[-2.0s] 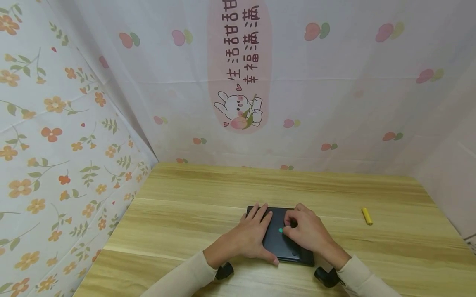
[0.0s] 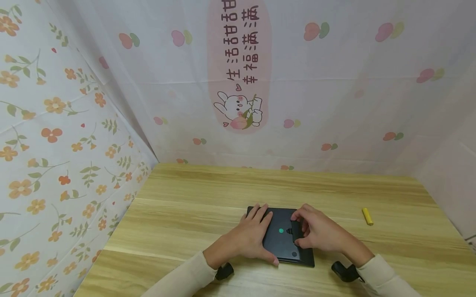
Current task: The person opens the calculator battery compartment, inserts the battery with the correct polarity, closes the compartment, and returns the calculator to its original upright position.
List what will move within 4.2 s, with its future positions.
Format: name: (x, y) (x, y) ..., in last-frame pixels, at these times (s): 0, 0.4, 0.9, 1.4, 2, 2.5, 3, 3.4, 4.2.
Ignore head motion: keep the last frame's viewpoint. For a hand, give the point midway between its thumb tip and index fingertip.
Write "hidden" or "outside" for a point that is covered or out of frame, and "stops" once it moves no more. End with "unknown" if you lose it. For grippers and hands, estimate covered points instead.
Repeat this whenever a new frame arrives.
black battery cover: (296, 231) (296, 231) (296, 230) (298, 229) (304, 228) (310, 229) (321, 230) (332, 232) (352, 239)
right hand: (295, 235) (295, 234) (295, 233) (297, 231) (303, 231) (309, 232) (320, 233) (330, 235) (351, 243)

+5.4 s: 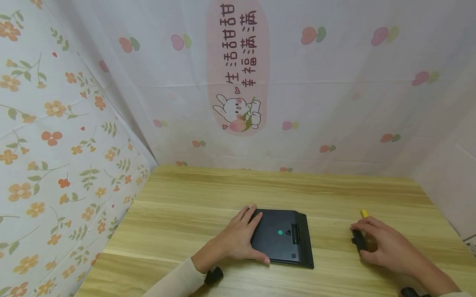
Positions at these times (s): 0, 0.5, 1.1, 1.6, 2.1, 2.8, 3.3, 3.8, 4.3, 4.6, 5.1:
yellow battery: (364, 214) (364, 214) (365, 216) (365, 215) (365, 216) (366, 215) (364, 212) (356, 211) (345, 212) (338, 216) (324, 221)
right hand: (358, 242) (370, 224) (367, 216) (365, 217) (366, 218) (367, 218) (366, 215) (356, 214) (347, 214) (339, 219) (325, 225)

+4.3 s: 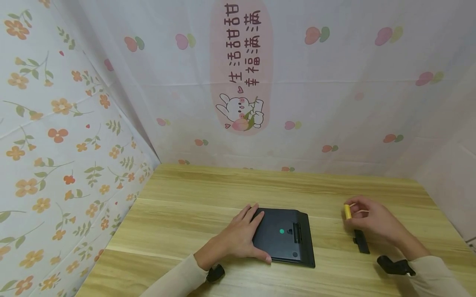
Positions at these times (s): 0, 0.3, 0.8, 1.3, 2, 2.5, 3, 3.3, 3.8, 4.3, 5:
yellow battery: (347, 212) (340, 215) (326, 220) (315, 225) (308, 227) (304, 230) (301, 231) (299, 232) stops
right hand: (349, 214) (341, 218) (326, 224) (317, 229) (309, 230) (304, 233) (301, 234) (298, 235) (296, 237) stops

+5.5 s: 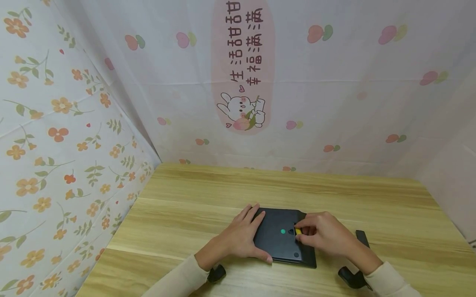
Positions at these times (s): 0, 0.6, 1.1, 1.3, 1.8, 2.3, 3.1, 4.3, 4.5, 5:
right hand: (296, 235) (299, 223) (298, 215) (297, 216) (297, 220) stops

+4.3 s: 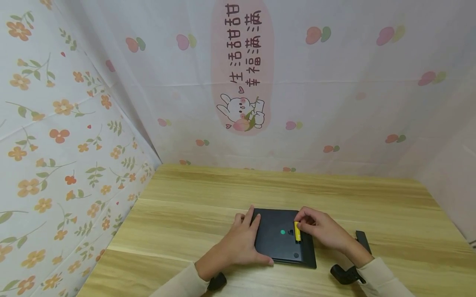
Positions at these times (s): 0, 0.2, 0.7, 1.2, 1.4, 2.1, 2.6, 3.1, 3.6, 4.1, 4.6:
right hand: (298, 224) (298, 224) (298, 224) (299, 224) (300, 225) (299, 226) (299, 226) (300, 227) (300, 227) (300, 231) (302, 235)

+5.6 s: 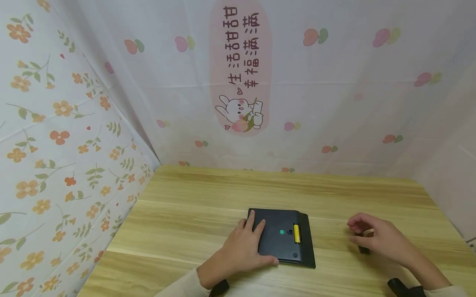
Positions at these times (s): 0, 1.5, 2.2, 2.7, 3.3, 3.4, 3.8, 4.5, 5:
black battery cover: (362, 243) (359, 240) (354, 236) (344, 232) (331, 230) (329, 230) (319, 228) (305, 230) (300, 231)
right hand: (350, 233) (359, 241) (353, 239) (343, 235) (330, 233) (328, 233) (318, 232) (305, 232) (299, 232)

